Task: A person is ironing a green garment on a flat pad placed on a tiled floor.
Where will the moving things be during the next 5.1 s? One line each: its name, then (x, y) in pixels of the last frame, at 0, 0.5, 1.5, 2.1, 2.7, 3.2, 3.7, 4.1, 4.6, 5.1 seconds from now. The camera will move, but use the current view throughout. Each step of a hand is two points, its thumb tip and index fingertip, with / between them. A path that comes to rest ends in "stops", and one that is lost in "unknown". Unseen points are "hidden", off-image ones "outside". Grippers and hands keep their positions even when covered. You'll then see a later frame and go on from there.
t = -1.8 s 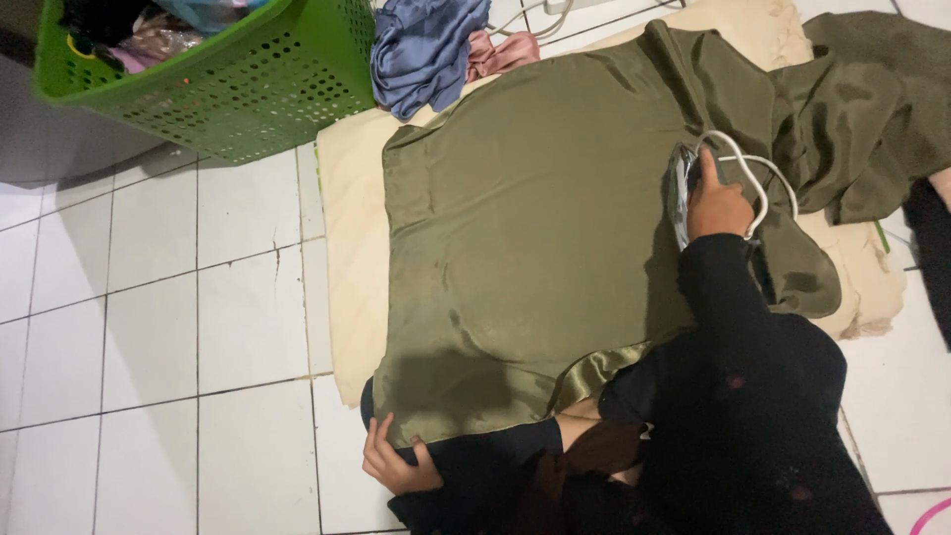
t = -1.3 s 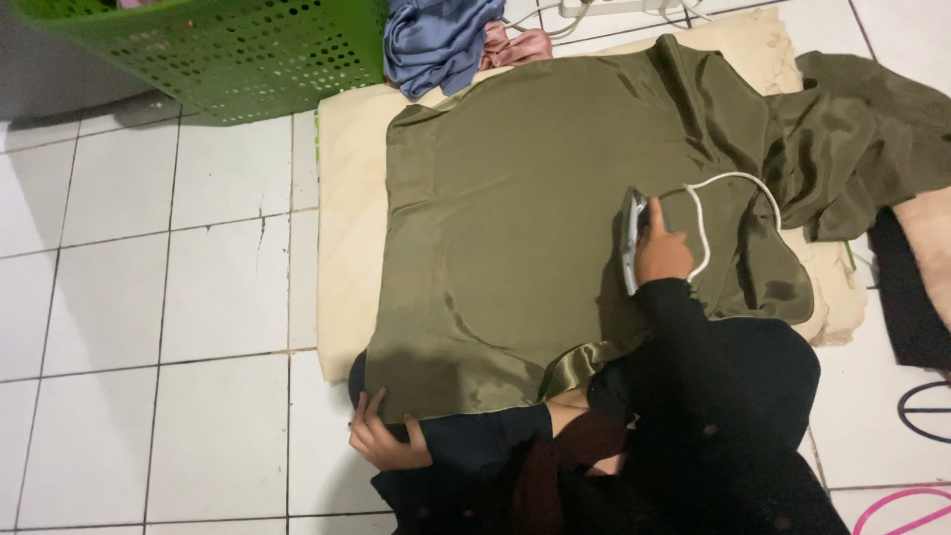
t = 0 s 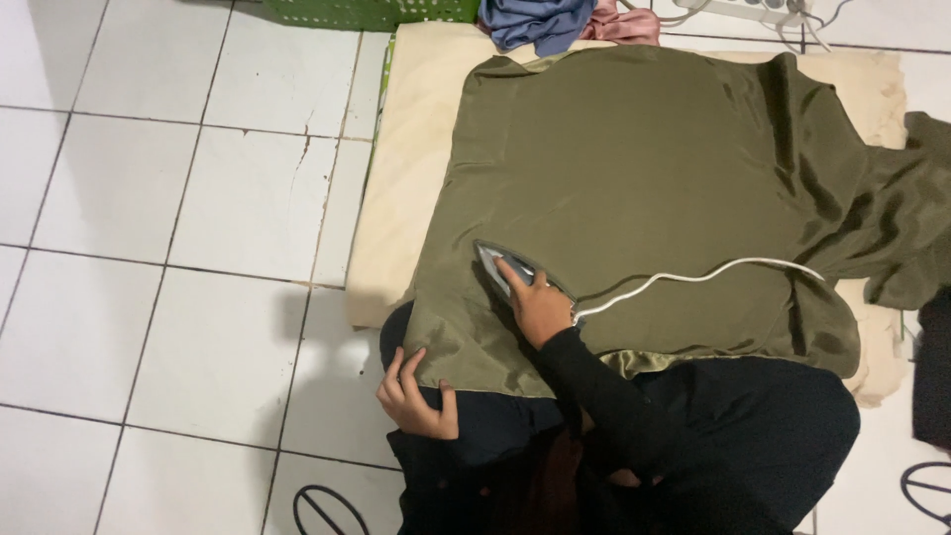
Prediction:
gray clothes iron with white cord: (516, 279) (487, 275) (526, 206) (685, 205) (756, 237) (711, 269) (646, 314) (632, 341) (623, 326) (608, 295)
right hand: (517, 289)/(504, 256) (486, 279)/(463, 261) (523, 196)/(517, 171) (702, 189)/(709, 163) (774, 225)/(788, 198) (715, 261)/(729, 226) (658, 304)/(673, 303) (637, 331)/(658, 332) (637, 306)/(653, 314) (624, 276)/(637, 281)

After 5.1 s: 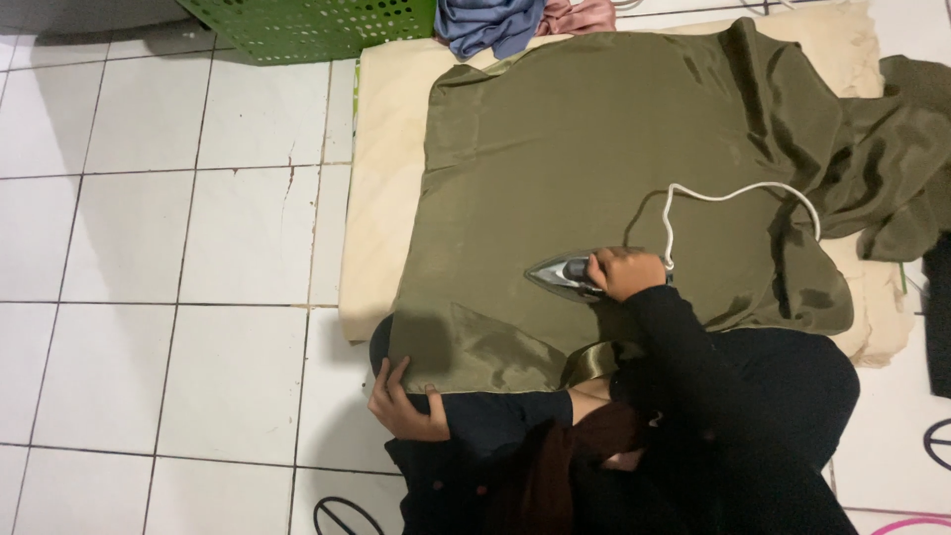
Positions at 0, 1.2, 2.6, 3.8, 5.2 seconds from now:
gray clothes iron with white cord: (582, 275) (590, 251) (554, 239) (584, 282) (668, 177)
right hand: (595, 254)/(610, 258) (607, 228)/(624, 253) (572, 215)/(585, 228) (589, 287)/(606, 258) (686, 173)/(684, 132)

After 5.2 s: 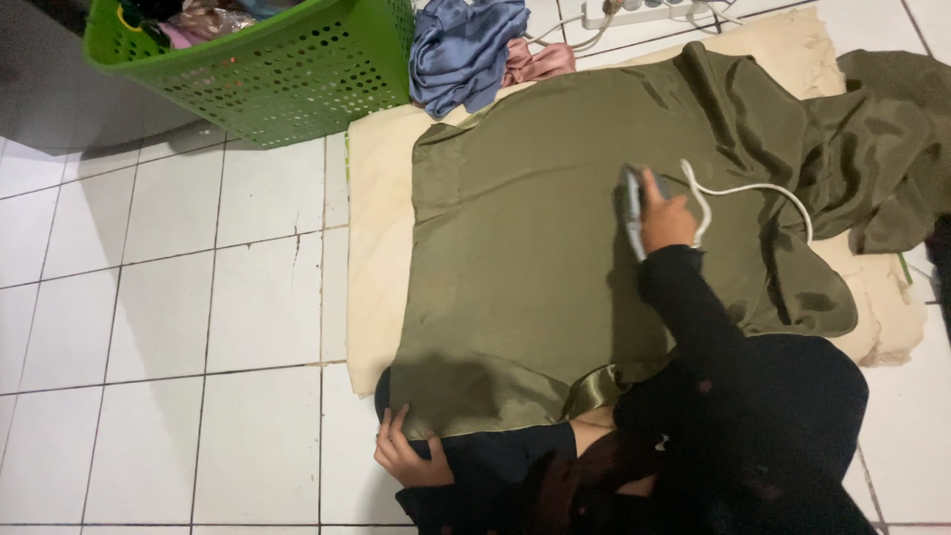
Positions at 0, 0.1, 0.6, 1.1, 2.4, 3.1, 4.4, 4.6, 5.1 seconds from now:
gray clothes iron with white cord: (643, 211) (673, 209) (735, 231) (628, 284) (560, 244) (702, 243) (479, 282) (471, 245) (464, 224)
left hand: (433, 434)/(403, 411) (431, 432)/(403, 411) (430, 437)/(403, 412) (438, 437)/(406, 412) (435, 436)/(407, 415) (441, 440)/(410, 411) (453, 436)/(417, 408) (452, 432)/(419, 405) (447, 425)/(416, 401)
right hand: (659, 205)/(650, 168) (686, 202)/(687, 168) (748, 218)/(759, 185) (633, 283)/(638, 249) (571, 240)/(550, 209) (714, 233)/(724, 199) (482, 280)/(459, 273) (471, 240)/(455, 223) (456, 213)/(449, 193)

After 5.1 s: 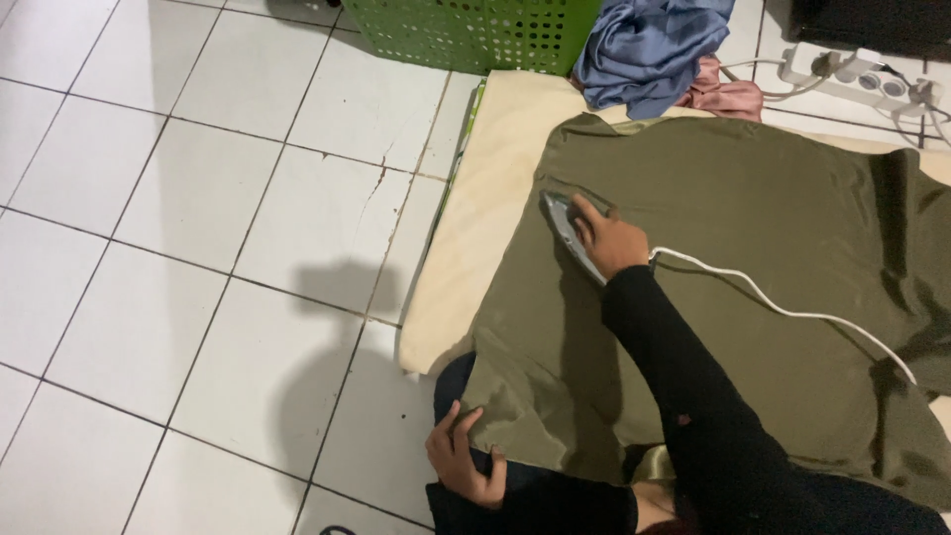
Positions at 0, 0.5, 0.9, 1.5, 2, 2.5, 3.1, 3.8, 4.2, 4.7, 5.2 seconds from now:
gray clothes iron with white cord: (581, 235) (563, 345) (597, 336) (774, 339) (809, 375) (620, 342) (635, 309) (870, 389) (786, 330) (693, 258) (595, 206)
right hand: (580, 220)/(579, 195) (567, 353)/(550, 326) (604, 336)/(582, 306) (790, 326)/(806, 301) (836, 366)/(867, 342) (617, 346)/(620, 308) (644, 307)/(633, 271) (890, 372)/(922, 347) (810, 318)/(835, 293) (706, 242)/(723, 217) (601, 201)/(604, 162)

